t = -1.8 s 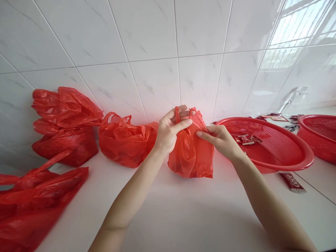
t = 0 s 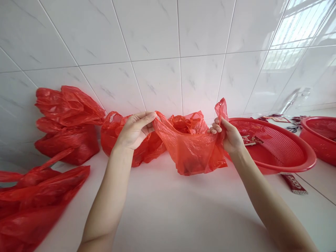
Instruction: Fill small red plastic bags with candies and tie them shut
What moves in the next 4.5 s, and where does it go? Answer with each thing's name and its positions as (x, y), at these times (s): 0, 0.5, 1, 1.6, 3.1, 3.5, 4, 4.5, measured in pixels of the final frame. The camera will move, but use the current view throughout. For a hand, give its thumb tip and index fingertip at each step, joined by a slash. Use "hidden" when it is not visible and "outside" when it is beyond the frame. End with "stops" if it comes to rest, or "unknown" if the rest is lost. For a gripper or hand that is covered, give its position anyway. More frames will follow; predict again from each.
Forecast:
filled red plastic bag: (192, 152) (194, 152) (204, 161) (199, 161) (193, 160) (193, 161) stops
left hand: (160, 113)/(157, 120) (172, 109)/(168, 115) (205, 125)/(205, 123) (200, 128)/(195, 132) (188, 130)/(187, 137) (195, 131)/(187, 140) (195, 136)/(192, 142) (193, 132)/(193, 138)
right hand: (216, 115)/(219, 123) (213, 115)/(214, 127) (197, 132)/(201, 140) (199, 140)/(197, 140) (198, 139)/(198, 139) (197, 140)/(190, 132) (200, 142)/(194, 145) (196, 140)/(191, 143)

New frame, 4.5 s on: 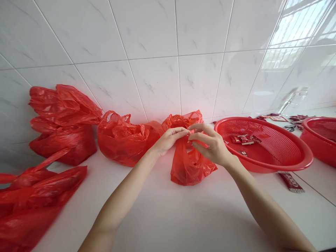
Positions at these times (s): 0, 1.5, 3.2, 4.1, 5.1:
filled red plastic bag: (191, 162) (192, 166) (61, 197) stops
red bag stuffed with spare bags: (185, 121) (185, 121) (185, 121) (189, 131) (188, 139)
left hand: (191, 132)/(191, 137) (189, 126)/(187, 134) (75, 186)/(73, 184) (183, 127)/(190, 122) (181, 110)/(177, 119)
right hand: (194, 139)/(189, 143) (185, 156)/(197, 158) (211, 150)/(206, 148) (214, 153)/(210, 144) (198, 142)/(201, 137)

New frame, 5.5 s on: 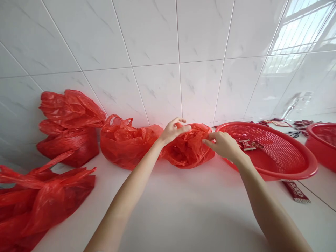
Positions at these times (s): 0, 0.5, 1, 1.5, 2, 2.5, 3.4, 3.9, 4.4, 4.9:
red bag stuffed with spare bags: (188, 146) (189, 148) (189, 145) (188, 136) (183, 128) stops
thin red plastic bag: hidden (177, 132) (161, 133) (178, 160) (180, 146) (187, 148) (187, 149) (187, 160) (190, 155) (190, 161)
left hand: (190, 127)/(186, 125) (178, 115)/(178, 119) (154, 110)/(163, 106) (191, 147)/(190, 149) (180, 129)/(182, 130) (179, 129)/(178, 132) (184, 151)/(180, 151) (165, 157)/(166, 143) (179, 163)/(186, 162) (171, 172)/(172, 162)
right hand: (205, 139)/(208, 144) (199, 150)/(197, 150) (198, 152)/(194, 144) (199, 145)/(193, 131) (192, 144)/(192, 130) (203, 139)/(198, 133) (195, 149)/(194, 151) (196, 172)/(203, 168) (199, 169)/(201, 171) (201, 171)/(203, 165)

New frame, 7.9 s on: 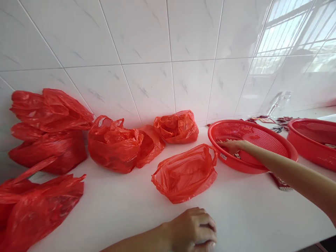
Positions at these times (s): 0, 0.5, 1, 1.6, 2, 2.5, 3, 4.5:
handful of red wrapped candies: (230, 145) (227, 147) (226, 140) (225, 132) (201, 145) (184, 179) (184, 181) (188, 178)
small wrapped candy: (237, 155) (237, 155) (237, 155) (237, 155) (237, 155) (237, 155) (237, 155) (205, 143)
left hand: (215, 250)/(213, 244) (215, 247)/(214, 244) (215, 246)/(215, 244) (211, 236)/(213, 235) (199, 213)/(205, 198) (200, 215)/(206, 207) stops
right hand: (230, 157)/(218, 147) (225, 154)/(220, 152) (219, 153)/(220, 150) (219, 142)/(224, 135) (201, 159)/(201, 151) (188, 171)/(177, 163) (191, 184)/(187, 177) (198, 140)/(203, 147)

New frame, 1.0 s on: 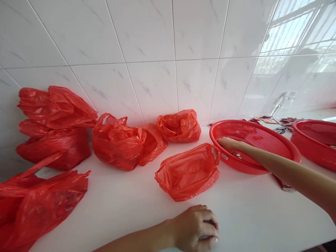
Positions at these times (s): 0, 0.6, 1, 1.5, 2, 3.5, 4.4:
handful of red wrapped candies: (229, 140) (228, 131) (205, 143) (187, 178) (186, 179) (190, 177) (187, 177)
small wrapped candy: (238, 155) (238, 155) (238, 155) (238, 155) (238, 155) (209, 141) hidden
left hand: (217, 243)/(216, 242) (213, 234)/(215, 232) (201, 211)/(207, 196) (202, 213)/(208, 205) (202, 213)/(209, 203) (203, 213)/(210, 204) (182, 191)/(182, 180)
right hand: (222, 152)/(222, 150) (222, 141)/(227, 135) (205, 158)/(204, 149) (190, 169)/(179, 162) (194, 183)/(189, 176) (202, 139)/(206, 146) (196, 170)/(191, 167)

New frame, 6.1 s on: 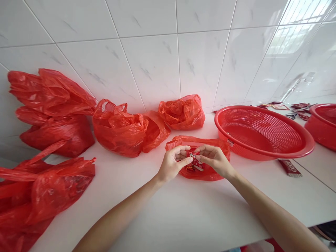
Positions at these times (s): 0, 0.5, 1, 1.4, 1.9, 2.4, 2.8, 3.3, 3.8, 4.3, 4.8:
left hand: (193, 158)/(191, 149) (188, 171)/(193, 163) (189, 168)/(192, 166) (189, 162)/(193, 158) (197, 161)/(199, 163) (193, 157)/(193, 162) (189, 152)/(187, 162) (181, 157)/(186, 149) (180, 161)/(182, 153) (195, 163)/(195, 151) (180, 151)/(182, 144)
right hand: (196, 156)/(195, 156) (199, 164)/(192, 148) (194, 168)/(192, 164) (192, 163)/(189, 160) (195, 156)/(195, 160) (193, 158)/(195, 164) (191, 162)/(193, 167) (195, 162)/(194, 160) (202, 166)/(194, 152) (197, 158)/(193, 153) (199, 150)/(199, 148)

